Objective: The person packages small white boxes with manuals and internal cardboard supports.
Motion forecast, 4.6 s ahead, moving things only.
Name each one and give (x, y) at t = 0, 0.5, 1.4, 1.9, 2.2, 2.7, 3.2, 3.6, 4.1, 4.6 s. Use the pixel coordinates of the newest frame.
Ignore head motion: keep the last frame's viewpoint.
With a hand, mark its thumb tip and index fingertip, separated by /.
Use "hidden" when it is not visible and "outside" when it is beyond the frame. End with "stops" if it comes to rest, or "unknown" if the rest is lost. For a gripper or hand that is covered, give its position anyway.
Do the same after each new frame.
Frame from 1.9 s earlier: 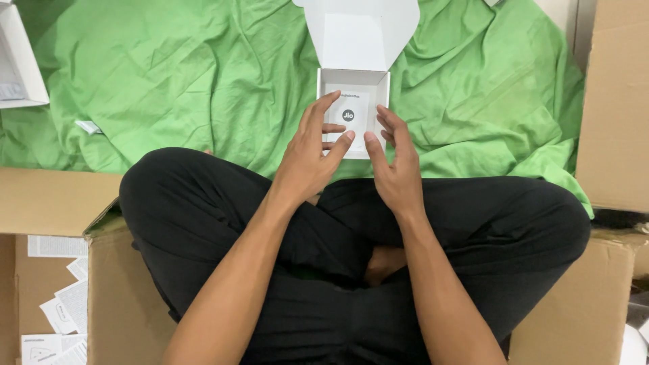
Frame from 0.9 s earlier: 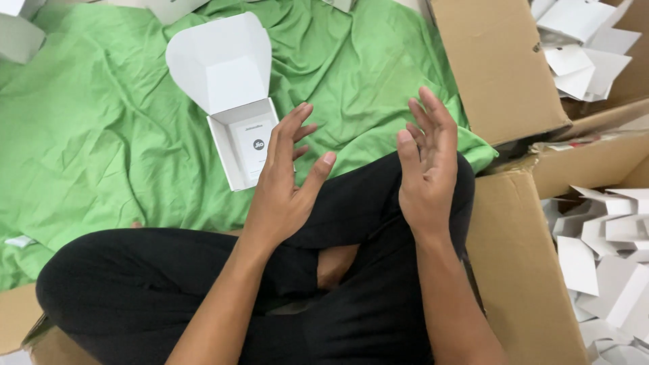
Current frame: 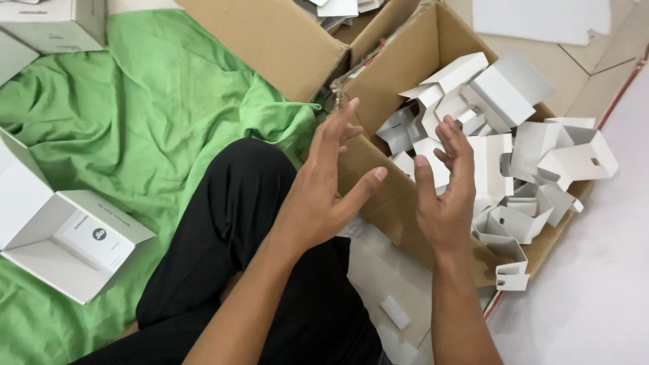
folded white cardboard support with slot: (485, 167) (483, 150) (158, 190) outside (7, 270) (49, 251) (50, 247) (59, 242) stops
left hand: (382, 174)/(353, 100) (382, 171)/(371, 117) (177, 246)/(147, 215) (6, 315)/outside (42, 292)/(20, 279) (66, 273)/(55, 266) (71, 272)/(41, 259) (35, 272)/outside (67, 178)/(52, 153) (247, 59)/(234, 24)
right hand: (418, 157)/(443, 124) (462, 167)/(490, 161) (220, 224)/(185, 200) (52, 270)/(15, 259) (71, 262)/(42, 255) (93, 241)/(66, 241) (91, 247)/(52, 236) (51, 249)/(17, 219) (94, 164)/(70, 115) (259, 47)/(269, 14)

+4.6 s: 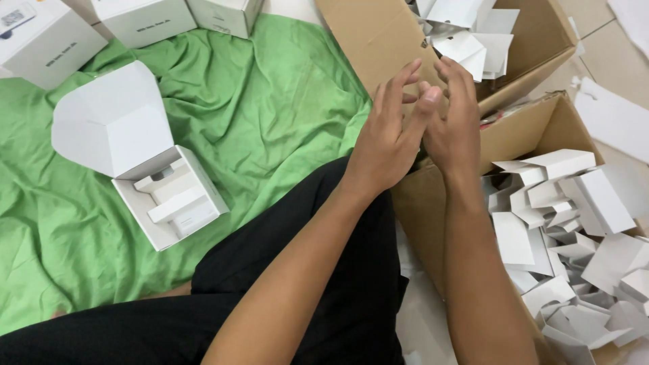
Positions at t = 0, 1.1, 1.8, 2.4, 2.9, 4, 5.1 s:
white cardboard insert with round holes: (456, 10) (475, 7) (328, 90) (111, 188) (138, 199) (151, 191) (158, 191)
left hand: (434, 93)/(416, 61) (420, 100)/(395, 72) (298, 108)/(305, 98) (79, 189)/(103, 180) (106, 189)/(115, 175) (131, 227)/(96, 180) (157, 221)/(112, 174)
right hand: (423, 85)/(437, 61) (464, 11)/(478, 5) (420, 92)/(394, 77) (191, 160)/(181, 132) (162, 181)/(163, 165) (194, 201)/(179, 144) (199, 197)/(160, 153)

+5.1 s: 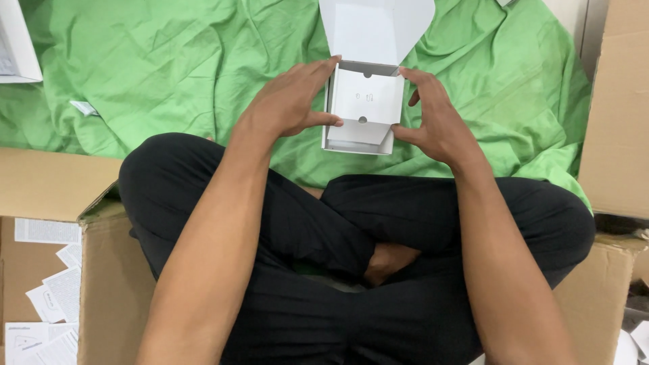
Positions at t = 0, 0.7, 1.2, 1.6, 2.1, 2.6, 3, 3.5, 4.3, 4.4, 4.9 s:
white Jio product box with hinged lid: (363, 93) (363, 93) (363, 93) (363, 93) (363, 93) (363, 93) (360, 97) (362, 107) (362, 104) (362, 102) (357, 104)
left hand: (340, 129)/(334, 56) (329, 125)/(336, 74) (329, 124)/(335, 80) (331, 114)/(338, 80) (336, 113)/(337, 74) (344, 58)/(310, 42) (323, 42)/(331, 50) (338, 44)/(331, 85) (340, 42)/(321, 69) (342, 49)/(323, 36) (334, 72)/(326, 62)
right hand: (391, 134)/(400, 70) (381, 130)/(398, 74) (377, 134)/(381, 105) (375, 125)/(380, 93) (374, 121)/(383, 92) (411, 73)/(424, 48) (411, 73)/(401, 63) (451, 62)/(416, 84) (428, 67)/(424, 68) (423, 71)/(424, 51) (405, 95)/(417, 54)

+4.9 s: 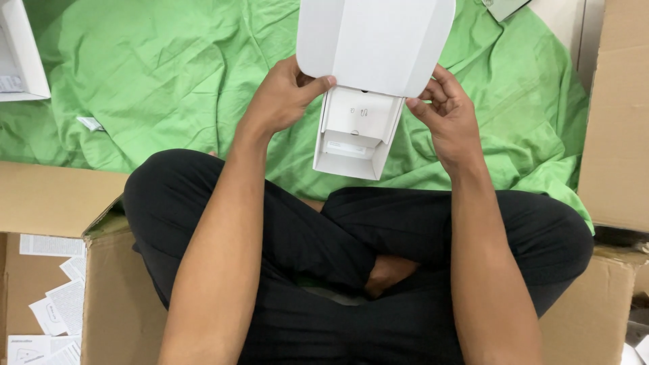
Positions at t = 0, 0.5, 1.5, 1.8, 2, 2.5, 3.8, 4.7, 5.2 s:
white Jio product box with hinged lid: (360, 112) (359, 102) (353, 104) (353, 104) (354, 104) (350, 108) (348, 113) (348, 125) (348, 121)
white cardboard insert with round holes: (359, 115) (358, 108) (352, 114) (348, 128) (348, 128) (345, 131) hidden hidden hidden
left hand: (338, 80)/(329, 70) (332, 82)/(324, 39) (339, 121)/(317, 85) (319, 127)/(311, 88) (323, 123)/(314, 53) (327, 112)/(323, 66) (264, 95)/(275, 77) (326, 140)/(289, 95) (327, 160)/(291, 131)
right hand: (407, 102)/(419, 62) (436, 86)/(423, 76) (394, 107)/(407, 90) (386, 117)/(409, 65) (383, 120)/(408, 65) (380, 123)/(401, 66) (409, 104)/(399, 79) (387, 147)/(397, 109) (368, 163)/(393, 118)

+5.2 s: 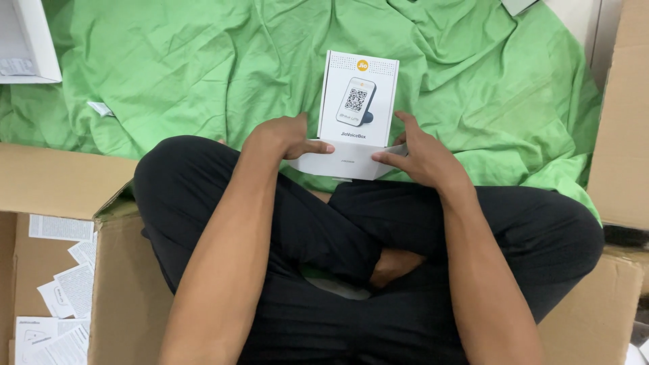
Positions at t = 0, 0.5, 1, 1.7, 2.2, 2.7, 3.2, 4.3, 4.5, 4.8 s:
white Jio product box with hinged lid: (355, 116) (354, 101) (362, 74) (365, 66) (363, 64) (369, 62) (367, 60) (364, 91) (365, 93) (360, 97)
left hand: (334, 154)/(298, 125) (338, 116)/(313, 103) (340, 73)/(323, 44) (342, 65)/(321, 32) (343, 84)/(320, 50) (341, 73)/(325, 40) (339, 97)/(328, 42) (329, 142)/(321, 77) (324, 141)/(320, 80) (324, 144)/(321, 97)
right hand: (374, 158)/(400, 113) (386, 130)/(408, 99) (425, 96)/(422, 75) (410, 100)/(408, 78) (409, 99)/(404, 83) (410, 99)/(406, 79) (421, 94)/(411, 77) (382, 147)/(391, 112) (383, 148)/(395, 110) (382, 150)/(394, 120)

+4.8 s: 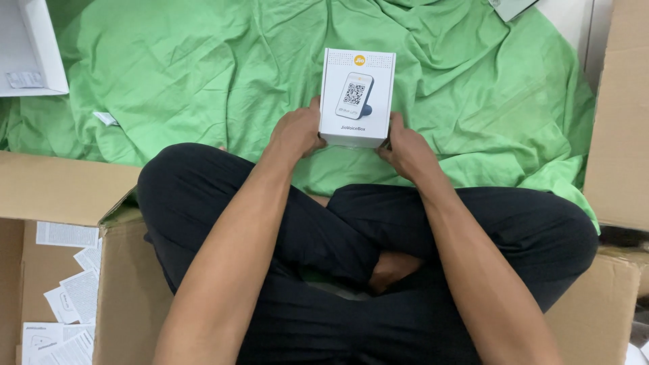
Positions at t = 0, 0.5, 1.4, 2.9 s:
left hand: (322, 144)/(318, 99) (321, 141)/(321, 109) (322, 139)/(319, 113) (363, 139)/(334, 95)
right hand: (379, 149)/(390, 119) (376, 151)/(389, 126) (377, 146)/(387, 125) outside

